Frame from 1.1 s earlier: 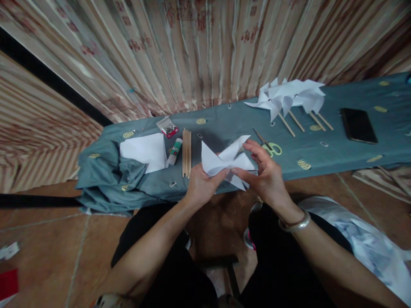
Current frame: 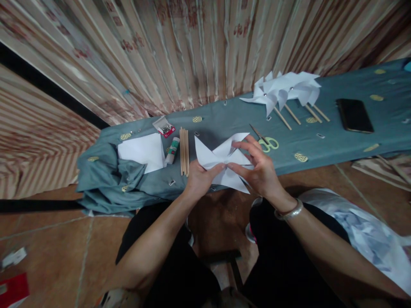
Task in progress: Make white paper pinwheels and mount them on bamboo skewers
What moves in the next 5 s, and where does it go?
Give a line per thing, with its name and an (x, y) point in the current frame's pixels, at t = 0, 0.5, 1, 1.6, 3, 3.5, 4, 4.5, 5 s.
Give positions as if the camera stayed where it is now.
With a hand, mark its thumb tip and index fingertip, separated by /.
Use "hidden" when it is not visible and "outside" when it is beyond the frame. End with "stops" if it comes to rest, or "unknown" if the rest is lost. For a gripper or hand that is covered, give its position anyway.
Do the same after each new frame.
white paper pinwheel: (225, 162) (225, 162) (224, 161) (221, 159) (216, 154) (223, 156) stops
left hand: (230, 164)/(223, 156) (229, 165)/(224, 157) (229, 163)/(224, 159) (224, 161)/(219, 159) (219, 156)/(212, 150) (224, 157)/(218, 154) (226, 159)/(222, 156) stops
right hand: (227, 166)/(231, 147) (227, 166)/(231, 148) (227, 165)/(227, 153) (226, 163)/(225, 164) (237, 175)/(230, 175) (231, 165)/(231, 167) (233, 163)/(234, 166) stops

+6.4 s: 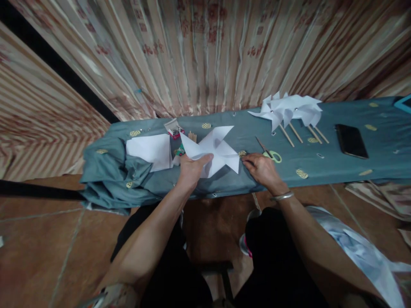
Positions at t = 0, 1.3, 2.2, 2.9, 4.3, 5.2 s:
white paper pinwheel: (212, 153) (230, 156) (230, 157) (230, 159) (229, 160) (230, 163)
small silver thumbtack: (242, 159) (232, 161) (232, 161) (232, 163) hidden hidden
left hand: (215, 155)/(206, 155) (231, 160)/(228, 157) (231, 161)/(228, 156) (231, 163)/(228, 162) (229, 164)/(225, 162) (231, 167)/(226, 164)
right hand: (245, 162)/(240, 160) (236, 163)/(234, 164) (235, 163)/(234, 164) (234, 164)/(234, 166) (231, 165)/(238, 156) (233, 167)/(234, 161)

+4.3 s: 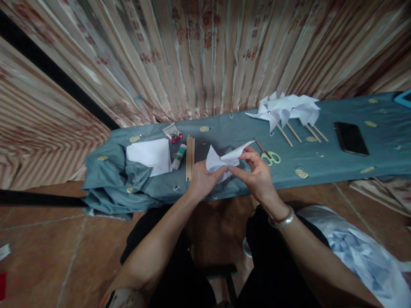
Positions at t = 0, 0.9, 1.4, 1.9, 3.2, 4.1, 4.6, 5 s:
right hand: (229, 168)/(236, 158) (230, 170)/(232, 164) (230, 171)/(230, 167) (229, 167)/(230, 164) (230, 168)/(232, 168) stops

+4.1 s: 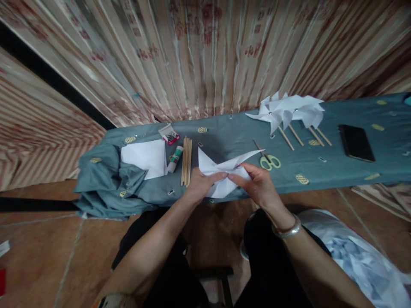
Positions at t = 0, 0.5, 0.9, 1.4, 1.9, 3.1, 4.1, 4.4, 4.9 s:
right hand: (228, 176)/(230, 176) (229, 176)/(228, 173) (229, 176)/(229, 174) (230, 174)/(231, 175) (230, 174)/(230, 172) (231, 173)/(234, 169) (231, 171)/(243, 152) (233, 171)/(230, 166) (231, 173)/(230, 174)

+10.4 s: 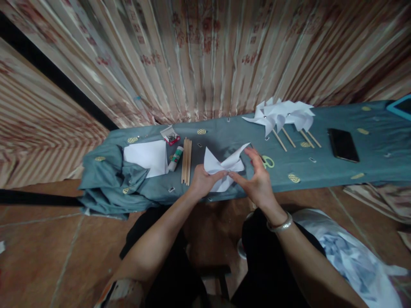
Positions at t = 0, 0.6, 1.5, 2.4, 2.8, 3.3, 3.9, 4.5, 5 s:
right hand: (230, 172)/(242, 150) (228, 175)/(240, 151) (227, 174)/(235, 153) (226, 173)/(234, 155) (226, 174)/(233, 157) (226, 174)/(233, 158) stops

